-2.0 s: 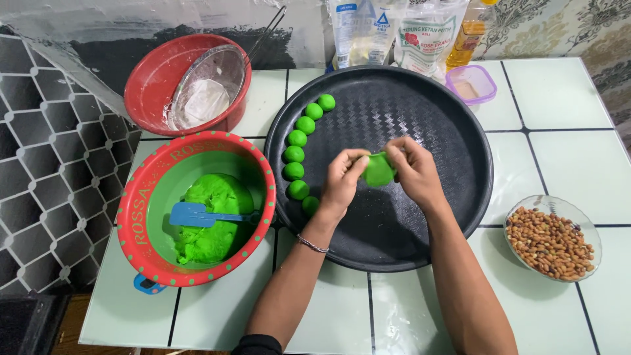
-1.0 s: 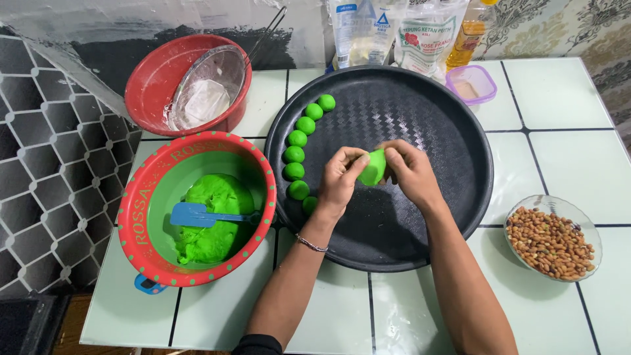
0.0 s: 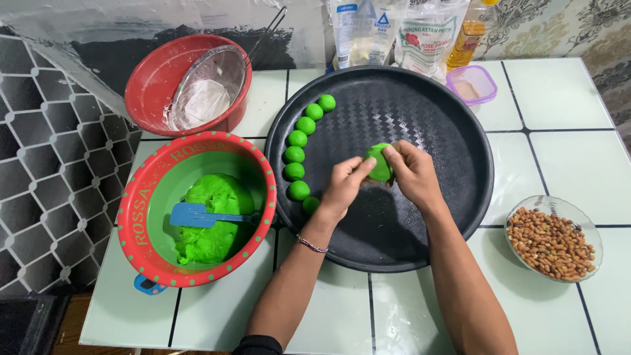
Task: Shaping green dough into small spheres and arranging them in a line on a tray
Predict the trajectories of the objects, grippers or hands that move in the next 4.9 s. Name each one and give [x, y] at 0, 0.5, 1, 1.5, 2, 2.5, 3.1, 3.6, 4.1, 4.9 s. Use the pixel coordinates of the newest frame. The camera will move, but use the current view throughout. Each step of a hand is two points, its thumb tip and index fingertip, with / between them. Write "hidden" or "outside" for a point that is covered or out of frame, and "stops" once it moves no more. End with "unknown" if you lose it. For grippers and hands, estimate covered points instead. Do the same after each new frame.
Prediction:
flattened piece of green dough: [380, 163] [373, 169] [373, 164] [372, 173] [375, 172] [374, 165] [371, 164] [378, 160] [375, 165] [371, 168]
left hand: [371, 162]/[376, 166] [366, 156]/[371, 163] [366, 152]/[369, 148] [367, 160]/[373, 163] [368, 154]/[371, 154] [370, 158]/[369, 152] [366, 155]/[365, 146] [368, 152]/[366, 146] [372, 161]/[373, 158] [366, 156]/[368, 156]
right hand: [388, 148]/[385, 163] [380, 155]/[379, 177] [382, 156]/[381, 166] [382, 153]/[375, 166] [381, 156]/[377, 155] [386, 151]/[378, 149] [381, 155]/[376, 149] [385, 151]/[380, 145] [383, 154]/[380, 158] [382, 154]/[375, 151]

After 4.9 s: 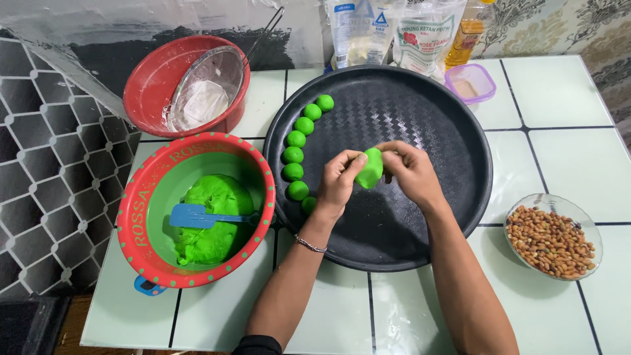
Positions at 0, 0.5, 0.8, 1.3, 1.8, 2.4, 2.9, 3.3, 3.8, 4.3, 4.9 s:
flattened piece of green dough: [370, 169] [369, 163] [369, 165] [371, 166] [372, 172] [411, 158] [388, 164] [369, 174] [372, 173] [379, 161] [370, 168]
left hand: [364, 156]/[366, 156] [359, 155]/[358, 149] [356, 148]/[357, 143] [366, 157]/[368, 154] [367, 160]/[364, 145] [412, 148]/[415, 143] [383, 154]/[383, 148] [371, 166]/[369, 161] [367, 160]/[369, 157] [375, 165]/[375, 162] [364, 163]/[363, 157]
right hand: [381, 154]/[373, 151] [377, 159]/[373, 157] [377, 158]/[375, 159] [383, 152]/[372, 158] [375, 160]/[376, 173] [422, 143]/[420, 162] [402, 144]/[398, 154] [386, 148]/[371, 142] [374, 156]/[369, 156] [393, 145]/[383, 137] [386, 152]/[375, 156]

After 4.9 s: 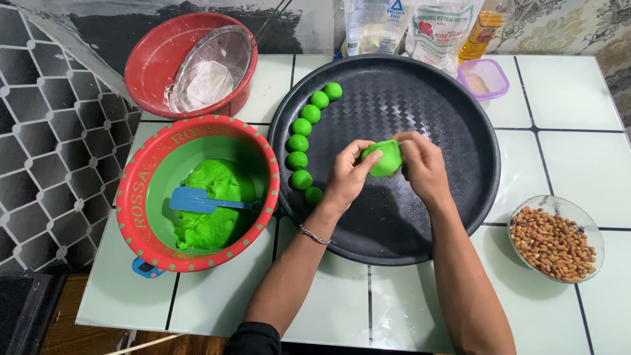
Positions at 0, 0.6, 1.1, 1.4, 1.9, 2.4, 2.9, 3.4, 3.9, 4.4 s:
flattened piece of green dough: [384, 159] [383, 159] [380, 162] [381, 162] [384, 163] [383, 155] [385, 165] [379, 188] [387, 182] [393, 189]
left hand: [378, 154]/[377, 147] [375, 149]/[376, 147] [370, 142]/[377, 141] [372, 142]/[380, 142] [377, 153]/[380, 151] [372, 145]/[376, 147] [381, 151]/[384, 148] [387, 165]/[388, 167] [383, 171]/[385, 143] [395, 170]/[397, 173]
right hand: [403, 143]/[390, 147] [399, 143]/[392, 152] [391, 147]/[388, 152] [395, 146]/[391, 152] [401, 145]/[390, 142] [394, 149]/[390, 152] [397, 145]/[391, 152] [395, 173]/[388, 178] [400, 171]/[400, 167] [415, 171]/[402, 170]

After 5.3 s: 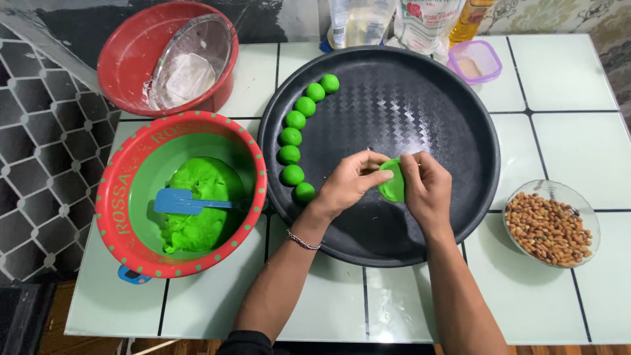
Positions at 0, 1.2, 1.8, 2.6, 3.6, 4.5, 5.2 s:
left hand: [392, 174]/[392, 160] [389, 167]/[398, 158] [392, 165]/[398, 156] [390, 170]/[387, 152] [385, 164]/[389, 166] [389, 164]/[394, 169] [390, 166]/[395, 169]
right hand: [406, 156]/[403, 172] [411, 164]/[406, 167] [400, 168]/[393, 176] [407, 166]/[397, 175] [416, 162]/[395, 194] [411, 166]/[391, 174] [406, 168]/[398, 171]

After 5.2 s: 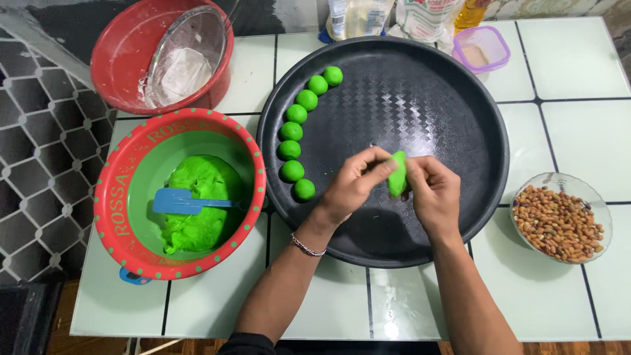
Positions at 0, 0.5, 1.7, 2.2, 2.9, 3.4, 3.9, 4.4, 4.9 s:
left hand: [391, 162]/[397, 166] [389, 153]/[396, 146] [393, 162]/[393, 157] [384, 151]/[390, 162] [393, 162]/[389, 148] [398, 170]/[401, 165] [391, 166]/[382, 139] [394, 164]/[398, 160] [390, 162]/[382, 134]
right hand: [409, 164]/[401, 166] [419, 162]/[418, 139] [419, 160]/[406, 160] [405, 164]/[398, 171] [413, 162]/[405, 166] [407, 161]/[401, 166] [429, 158]/[407, 161] [407, 162]/[403, 168] [408, 161]/[403, 162]

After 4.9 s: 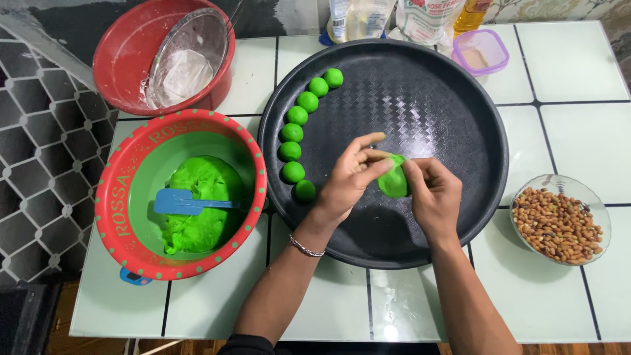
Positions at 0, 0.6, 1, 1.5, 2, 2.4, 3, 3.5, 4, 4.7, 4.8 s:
left hand: [392, 164]/[384, 136] [392, 162]/[398, 164] [397, 170]/[398, 158] [394, 165]/[400, 160] [396, 170]/[399, 167] [392, 162]/[397, 156] [399, 172]/[401, 168] [398, 174]/[400, 163] [380, 156]/[375, 139] [389, 162]/[395, 153] [383, 155]/[388, 144]
right hand: [409, 163]/[404, 164] [407, 165]/[403, 167] [425, 160]/[417, 160] [409, 166]/[406, 182] [413, 167]/[404, 155] [412, 165]/[405, 172] [411, 168]/[404, 171] [427, 164]/[412, 156] [412, 168]/[403, 162] [404, 169]/[394, 168] [408, 166]/[396, 166]

